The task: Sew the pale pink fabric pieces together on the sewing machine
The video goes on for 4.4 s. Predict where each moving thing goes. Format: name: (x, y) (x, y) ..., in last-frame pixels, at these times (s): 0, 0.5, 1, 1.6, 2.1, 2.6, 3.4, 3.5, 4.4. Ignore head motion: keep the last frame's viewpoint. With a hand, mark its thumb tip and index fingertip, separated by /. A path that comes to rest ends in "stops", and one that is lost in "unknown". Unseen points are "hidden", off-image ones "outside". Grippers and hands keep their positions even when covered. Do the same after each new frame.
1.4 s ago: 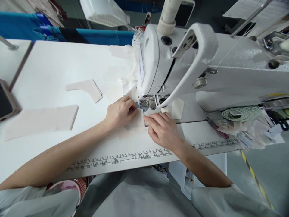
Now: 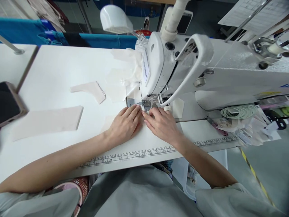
pale pink layered fabric panel: (135, 118) (137, 116) (136, 115) (139, 115) (139, 116) (139, 116) (137, 113) stops
left hand: (142, 122)/(142, 111) (142, 121)/(143, 111) (141, 121)/(144, 111) (142, 119)/(143, 109) (141, 120)/(143, 110) (144, 127)/(145, 114) (144, 125)/(143, 122) stops
right hand: (146, 119)/(144, 112) (147, 118)/(144, 111) (147, 118)/(144, 111) (155, 108)/(154, 107) (160, 101)/(160, 107) (152, 119)/(151, 117) (151, 119)/(150, 121) (151, 119)/(149, 121) (152, 130)/(145, 126)

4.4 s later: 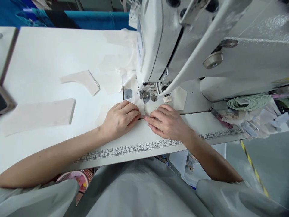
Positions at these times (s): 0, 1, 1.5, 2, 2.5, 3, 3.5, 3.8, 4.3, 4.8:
pale pink layered fabric panel: (134, 105) (135, 105) (135, 105) (135, 106) (134, 107) (133, 104) (131, 98) (130, 94) (129, 86) (128, 86)
left hand: (140, 115)/(139, 115) (139, 118)/(141, 118) (140, 118)/(141, 118) (139, 119)/(141, 119) (142, 123)/(142, 120) (141, 124)/(142, 118) (140, 117)/(142, 110) (138, 114)/(142, 105) (137, 107)/(142, 99) (137, 107)/(140, 97)
right hand: (150, 123)/(143, 119) (150, 124)/(147, 122) (151, 123)/(146, 121) (152, 122)/(146, 118) (150, 124)/(145, 121) (149, 122)/(145, 117) (148, 114)/(143, 108) (147, 110)/(142, 102) (150, 104)/(149, 100) (154, 97)/(154, 98)

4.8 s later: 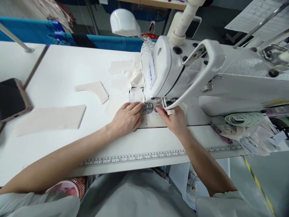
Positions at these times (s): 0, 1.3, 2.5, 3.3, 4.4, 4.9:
small curved pink fabric piece: (95, 89) (91, 91) (133, 125) (136, 121) stops
long pale pink fabric piece: (53, 119) (53, 119) (53, 119) (53, 119) (55, 119) (88, 133)
left hand: (141, 116)/(145, 107) (96, 101)/(99, 103) (139, 149)/(145, 142) (132, 136)/(134, 120) (72, 128)/(76, 129) (114, 166)/(110, 144)
right hand: (157, 109)/(157, 109) (157, 115)/(154, 116) (146, 128)/(140, 121) (147, 126)/(143, 118) (152, 122)/(147, 117) (152, 125)/(146, 120)

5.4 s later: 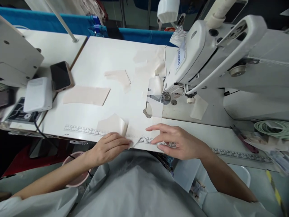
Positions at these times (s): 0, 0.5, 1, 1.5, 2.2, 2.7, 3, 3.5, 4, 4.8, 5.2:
long pale pink fabric piece: (119, 127) (143, 122) (153, 110) (153, 109) (155, 110) (155, 111) (154, 113) (151, 113) (142, 107) (148, 114) (151, 111)
left hand: (124, 147)/(130, 147) (151, 111)/(151, 113) (159, 102)/(157, 103) (159, 101)/(157, 102) (160, 102)/(159, 103) (159, 103)/(159, 103) (160, 103)/(159, 103) (160, 103)/(158, 102) (136, 96)/(137, 96) (148, 113)/(146, 112) (149, 113)/(153, 110)
right hand: (159, 145)/(152, 147) (155, 133)/(146, 130) (161, 120)/(154, 118) (159, 120)/(152, 120) (163, 120)/(157, 124) (162, 122)/(158, 126) (170, 112)/(165, 111) (166, 112)/(164, 108) (166, 112)/(163, 108) (169, 114)/(162, 108) (178, 111)/(171, 105)

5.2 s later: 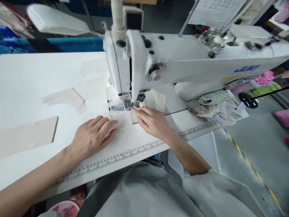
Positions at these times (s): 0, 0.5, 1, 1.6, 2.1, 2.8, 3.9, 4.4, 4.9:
small sheer cream fabric piece: (158, 101) (159, 102) (167, 102) (201, 129) (132, 146) (124, 123) (125, 121) stops
left hand: (114, 128)/(117, 124) (152, 117)/(155, 116) (160, 110)/(159, 110) (165, 108)/(172, 111) (134, 135)/(127, 138) (125, 113)/(126, 115) (123, 111)/(124, 112) (125, 112)/(125, 112) (124, 123)/(129, 117)
right hand: (141, 115)/(135, 110) (164, 106)/(162, 108) (174, 99)/(169, 99) (208, 123)/(206, 123) (145, 142)/(140, 143) (129, 132)/(126, 132) (131, 129)/(128, 132) (133, 124)/(131, 117) (132, 124)/(131, 119)

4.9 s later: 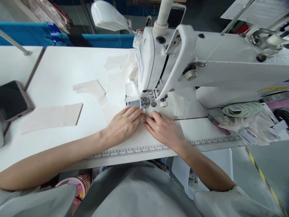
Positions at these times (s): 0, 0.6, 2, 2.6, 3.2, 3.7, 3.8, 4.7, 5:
long pale pink fabric piece: (126, 117) (124, 114) (125, 111) (125, 111) stops
small sheer cream fabric piece: (141, 118) (139, 116) (140, 113) stops
left hand: (139, 120)/(144, 115) (140, 121)/(141, 111) (140, 118)/(142, 108) (140, 118)/(141, 107) (142, 126)/(142, 119) (140, 124)/(142, 122) (139, 125)/(142, 122) (142, 120)/(141, 119) (142, 121)/(142, 119)
right hand: (146, 122)/(145, 117) (144, 118)/(143, 110) (144, 114)/(143, 106) (154, 99)/(155, 103) (150, 118)/(148, 119) (151, 122)/(148, 122) (150, 122)/(148, 123) (150, 126)/(146, 122) (149, 126)/(147, 123)

